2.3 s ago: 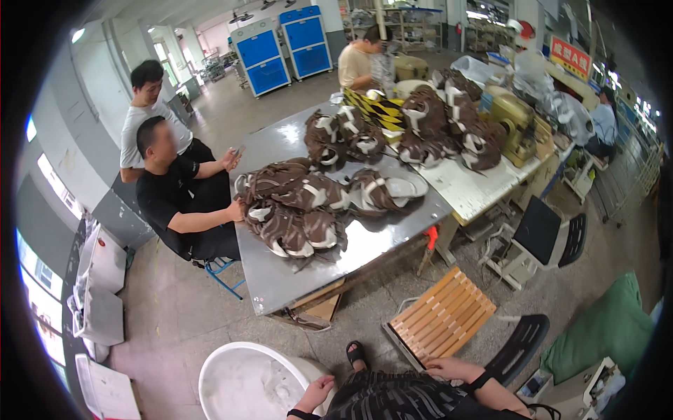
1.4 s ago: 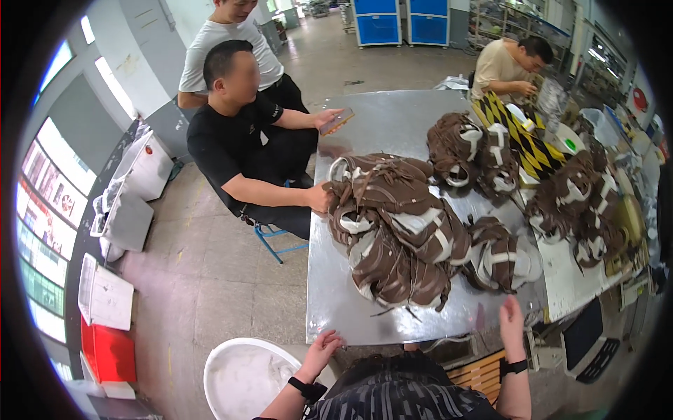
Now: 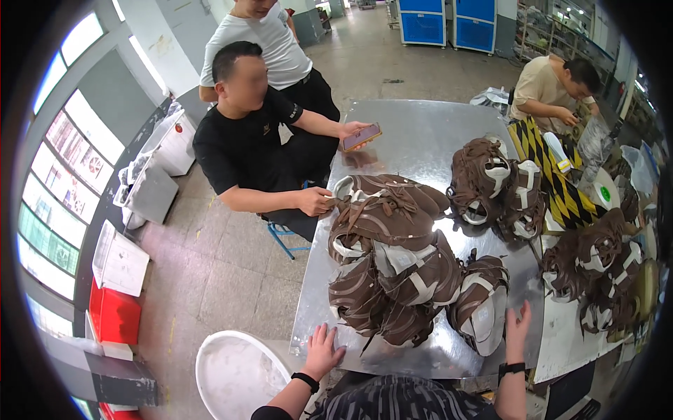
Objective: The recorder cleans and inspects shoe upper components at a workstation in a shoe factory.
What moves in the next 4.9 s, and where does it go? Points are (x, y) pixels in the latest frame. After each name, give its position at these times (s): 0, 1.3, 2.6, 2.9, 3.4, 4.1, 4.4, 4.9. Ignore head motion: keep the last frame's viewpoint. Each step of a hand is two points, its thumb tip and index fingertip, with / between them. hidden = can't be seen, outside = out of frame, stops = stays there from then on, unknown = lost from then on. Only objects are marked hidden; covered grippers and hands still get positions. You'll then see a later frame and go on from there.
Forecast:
black thread snips: hidden hidden hidden hidden hidden (329, 372) (428, 394) (525, 359)
left hand: (345, 349)/(336, 329) (347, 357)/(333, 330) (353, 357)/(335, 337) (342, 347)/(332, 331) (337, 367)/(328, 361) (331, 375)/(336, 373) (424, 400)/(428, 391) (482, 367)/(490, 351)
right hand: (510, 313)/(523, 302) (468, 360)/(487, 345) (498, 343)/(500, 325) (503, 337)/(505, 321) (502, 327)/(503, 315) (495, 338)/(500, 326) (480, 375)/(479, 359) (508, 365)/(510, 352)

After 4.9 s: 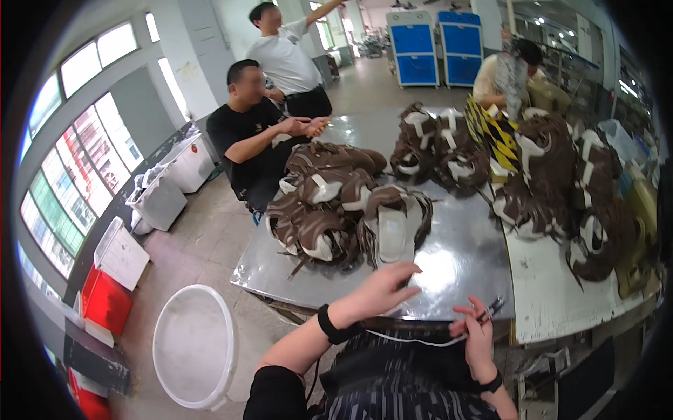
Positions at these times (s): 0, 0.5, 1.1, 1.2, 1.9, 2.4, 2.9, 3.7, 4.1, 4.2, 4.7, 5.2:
black thread snips: (492, 308) (469, 312) (488, 304) (498, 301) (443, 333) hidden hidden (444, 316) (432, 230) hidden hidden hidden
brown shoe upper with grey lining: (395, 226) (396, 235) (434, 276) (435, 286) (413, 294) (376, 274) (384, 278) (416, 296) (364, 304) (356, 304) (348, 301) (407, 247)
brown shoe upper with grey lining: hidden hidden hidden hidden (428, 283) (515, 250) (489, 272) (429, 282) (356, 317) (348, 317) (339, 311) (403, 257)
brown shoe upper with grey lining: hidden hidden (394, 223) (394, 223) (394, 223) (394, 223) (394, 223) (394, 223) (394, 223) (394, 223) (420, 246) (486, 271)
brown shoe upper with grey lining: hidden hidden hidden hidden hidden hidden hidden hidden hidden hidden (435, 253) (496, 267)
left hand: (415, 290)/(421, 268) (363, 219)/(363, 198) (401, 280)/(385, 249) (402, 303)/(381, 262) (402, 324)/(396, 298) (330, 272)/(339, 267) (346, 290)/(356, 293) (405, 330)/(410, 311) (326, 331)/(342, 315) (318, 333)/(335, 317) (312, 337)/(326, 319) (378, 261)/(389, 252)
right hand: (468, 315)/(468, 299) (456, 318)/(449, 312) (471, 313)/(482, 290) (485, 306)/(490, 284) (430, 327)/(433, 315) (513, 309)/(508, 296) (489, 305)/(487, 294) (429, 314)/(424, 311) (444, 232)/(426, 215) (441, 230)/(422, 214) (458, 260)/(461, 250) (509, 262)/(511, 268)

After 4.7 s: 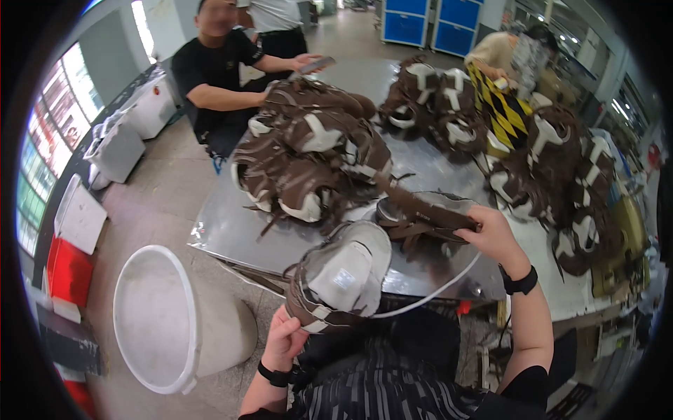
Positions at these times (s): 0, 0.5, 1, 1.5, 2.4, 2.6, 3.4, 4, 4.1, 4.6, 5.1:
black thread snips: hidden hidden (496, 291) (598, 290) (548, 270) (532, 276) (475, 339) (444, 331) (441, 330) (448, 337) (465, 244)
brown shoe upper with grey lining: (339, 276) (406, 213) (408, 198) stops
brown shoe upper with grey lining: (328, 289) (402, 225) (401, 208) stops
brown shoe upper with grey lining: (426, 215) (499, 255) (449, 265) (404, 259) (401, 260) (401, 260) (401, 260) (401, 260) (401, 260) (401, 260) (404, 265)
brown shoe upper with grey lining: (433, 223) (498, 248) (486, 262) (566, 258) (495, 261) (467, 273) (462, 281) stops
left hand: (295, 320)/(308, 295) (376, 229)/(386, 218) (417, 292)/(418, 275) (346, 258)/(365, 262) (478, 293)/(472, 247) (462, 266)/(450, 248) (441, 320)/(440, 308) (431, 328)/(433, 333) (431, 331)/(433, 335) (404, 333)/(406, 332) (346, 255)/(366, 255)
right hand: (460, 234)/(465, 224) (518, 247)/(518, 254) (482, 282)/(480, 290) (594, 278)/(593, 276) (547, 261)/(538, 261) (534, 262)/(520, 248) (466, 342)/(475, 331) (445, 340)/(454, 331) (442, 339)/(450, 329) (442, 339)/(448, 332) (457, 251)/(456, 254)

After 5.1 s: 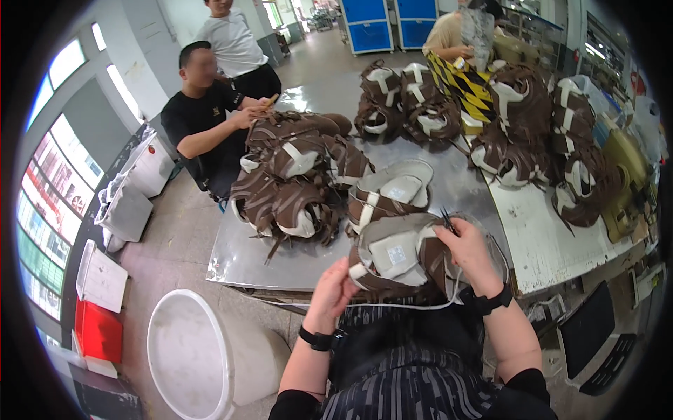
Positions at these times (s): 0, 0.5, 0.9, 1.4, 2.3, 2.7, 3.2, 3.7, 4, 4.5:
black thread snips: (448, 223) (458, 298) (449, 257) (437, 217) (478, 203) (379, 295) (485, 237) (464, 241) (453, 243) (435, 245)
brown shoe upper with grey lining: (390, 191) (390, 191) (390, 191) (412, 222) (421, 198) stops
brown shoe upper with grey lining: (382, 201) (382, 201) (382, 201) (413, 216) (432, 190) stops
brown shoe upper with grey lining: (393, 255) (428, 255) (445, 144) (431, 194) (453, 177) stops
brown shoe upper with grey lining: (463, 257) (452, 238) (458, 139) (453, 188) (465, 169) stops
brown shoe upper with grey lining: (348, 161) (348, 161) (348, 161) (348, 161) (363, 198) (365, 249) (337, 255) (328, 256) stops
brown shoe upper with grey lining: hidden hidden hidden hidden (376, 203) (368, 261) (424, 231) (449, 256) (436, 253) (437, 252)
left hand: (341, 258)/(361, 256) (410, 288)/(414, 267) (345, 226)/(340, 213) (379, 207)/(375, 191) (356, 250)/(357, 234) (353, 302)/(344, 287) (328, 280)/(331, 268) (358, 242)/(356, 219) (402, 237)/(402, 234) (399, 237)/(399, 233)
right hand: (442, 230)/(443, 234) (430, 303)/(441, 274) (416, 171)/(425, 159) (418, 227)/(438, 222) (467, 203)/(468, 187) (378, 300)/(372, 285) (468, 249)/(463, 246) (516, 249)/(509, 240) (504, 242)/(493, 234) (438, 256)/(443, 244)

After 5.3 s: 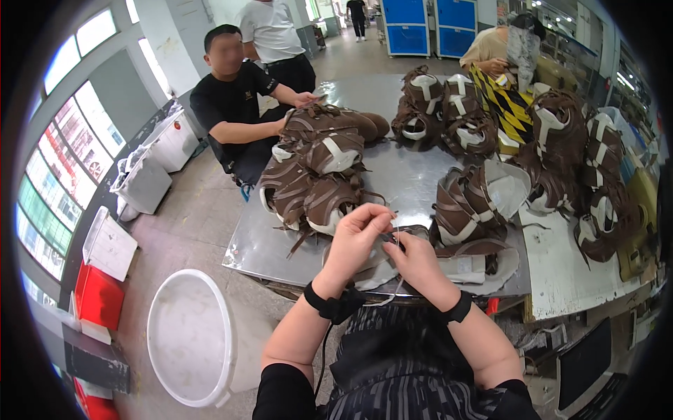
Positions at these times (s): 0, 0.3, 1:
black thread snips: (390, 239) (438, 263) hidden
brown shoe upper with grey lining: (368, 265) (368, 265) (385, 266)
left hand: (386, 218)/(391, 218) (370, 309)/(377, 310) (341, 282)/(348, 279)
right hand: (388, 246)/(394, 243) (429, 270)/(436, 262) (509, 299)/(501, 289)

